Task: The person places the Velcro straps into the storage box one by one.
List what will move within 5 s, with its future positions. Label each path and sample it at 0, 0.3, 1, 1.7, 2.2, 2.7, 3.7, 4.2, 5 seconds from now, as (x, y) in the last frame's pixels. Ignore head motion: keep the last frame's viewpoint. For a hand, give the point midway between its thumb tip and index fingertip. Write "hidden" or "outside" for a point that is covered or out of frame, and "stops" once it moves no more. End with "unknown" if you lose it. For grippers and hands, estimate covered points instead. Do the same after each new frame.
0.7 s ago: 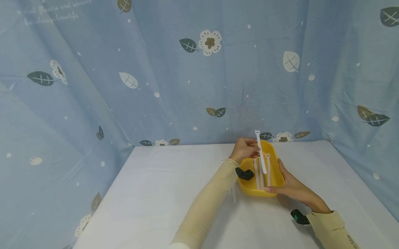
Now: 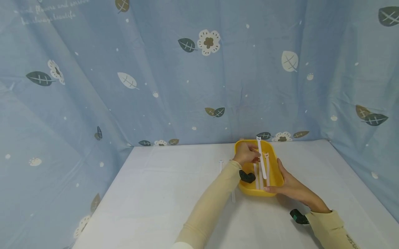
white Velcro strap: (262, 158) (262, 161) (263, 164) (264, 167) (264, 169) stops
left hand: (260, 153) (261, 155) (263, 161) (263, 165) (263, 168) (263, 168) (264, 168) (262, 161) (235, 149)

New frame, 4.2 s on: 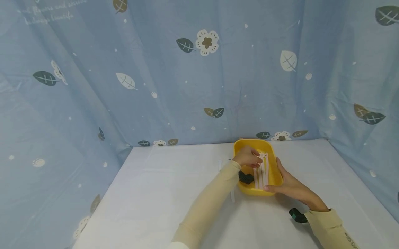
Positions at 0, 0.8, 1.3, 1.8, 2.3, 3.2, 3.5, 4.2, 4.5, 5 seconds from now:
white Velcro strap: (221, 166) (221, 166) (221, 166) (221, 166) (221, 166) (221, 166) (221, 166) (212, 171) stops
left hand: (261, 160) (234, 149) (222, 151) (215, 157) (214, 162) (216, 168) (217, 170) stops

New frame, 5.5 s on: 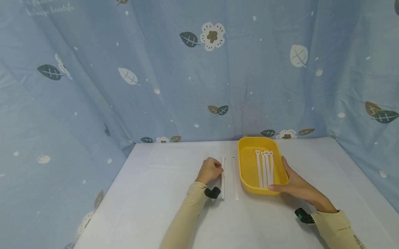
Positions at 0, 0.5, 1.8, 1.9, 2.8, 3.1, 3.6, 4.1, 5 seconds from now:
white Velcro strap: (223, 177) (224, 174) (231, 162) (231, 161) (241, 158) (243, 157) (249, 156) (252, 157) (256, 161)
left hand: (220, 170) (220, 167) (227, 156) (228, 155) (238, 152) (241, 151) (246, 150) (251, 152) (253, 156)

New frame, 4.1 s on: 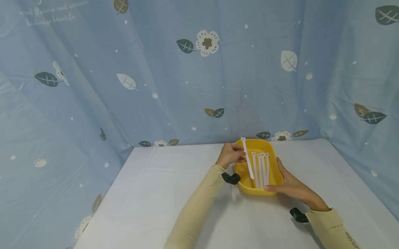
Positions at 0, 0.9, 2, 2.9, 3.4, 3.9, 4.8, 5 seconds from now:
white Velcro strap: (247, 158) (252, 162) (253, 168) stops
left hand: (246, 153) (249, 157) (250, 163) (249, 162) (248, 164) (244, 154) (227, 156) (226, 157)

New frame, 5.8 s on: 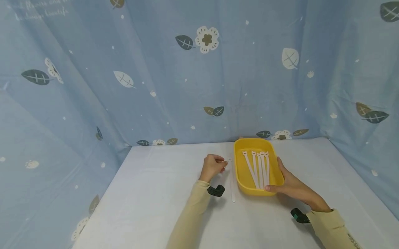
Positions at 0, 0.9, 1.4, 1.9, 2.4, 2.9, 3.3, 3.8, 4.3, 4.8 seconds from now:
white Velcro strap: (233, 181) (233, 181) (227, 178) (227, 180) (226, 180) (226, 179) (226, 178) (225, 176) (224, 171) (228, 169)
left hand: (225, 163) (229, 171) (232, 173) (231, 174) (229, 174) (228, 173) (226, 171) (224, 167) (222, 163) (222, 161)

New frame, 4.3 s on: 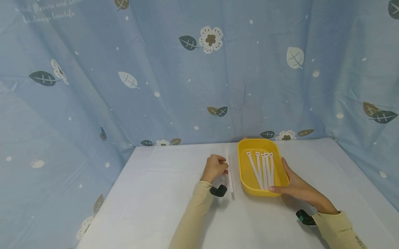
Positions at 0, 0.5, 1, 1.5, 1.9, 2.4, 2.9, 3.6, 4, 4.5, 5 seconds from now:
white Velcro strap: (229, 172) (230, 167) (232, 162) (237, 159) (239, 157) (243, 157) (246, 158) (248, 160) (249, 162) stops
left hand: (226, 164) (226, 162) (230, 157) (234, 153) (237, 152) (241, 152) (243, 153) (246, 155) (246, 156) (247, 158) (246, 160)

